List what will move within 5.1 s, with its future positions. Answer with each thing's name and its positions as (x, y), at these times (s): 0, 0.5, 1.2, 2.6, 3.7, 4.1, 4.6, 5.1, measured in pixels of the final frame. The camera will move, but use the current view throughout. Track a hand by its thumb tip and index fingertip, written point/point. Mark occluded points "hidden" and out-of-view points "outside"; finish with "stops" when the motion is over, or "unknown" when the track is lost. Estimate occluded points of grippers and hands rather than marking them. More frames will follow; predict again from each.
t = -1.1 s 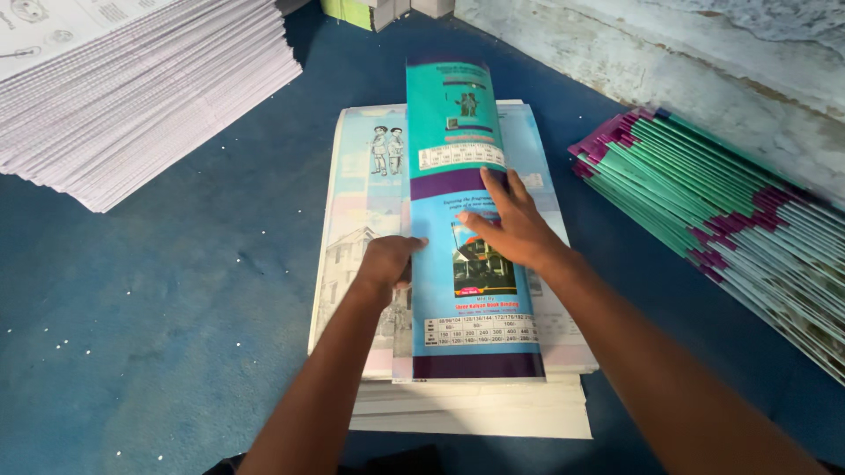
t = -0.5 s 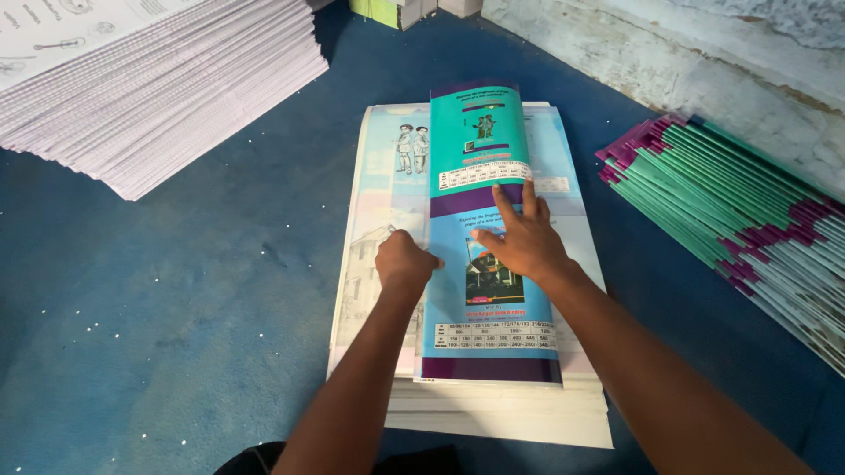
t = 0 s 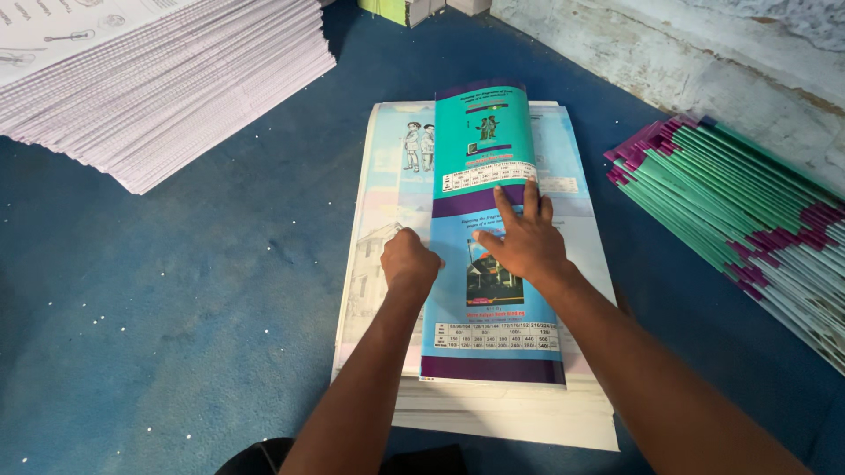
brown wooden creasing block: (623, 306) (623, 306) (623, 306) (639, 339) (543, 231) (535, 179) (530, 137) (530, 106)
left hand: (441, 264)/(422, 251) (438, 264)/(421, 250) (476, 264)/(460, 240) (485, 297)/(472, 238) (483, 299)/(486, 231) stops
right hand: (474, 238)/(499, 190) (474, 243)/(497, 195) (476, 246)/(496, 205) (627, 330)/(635, 319) (557, 245)/(531, 221) (550, 198)/(528, 172) (541, 162)/(532, 130) (538, 134)/(538, 101)

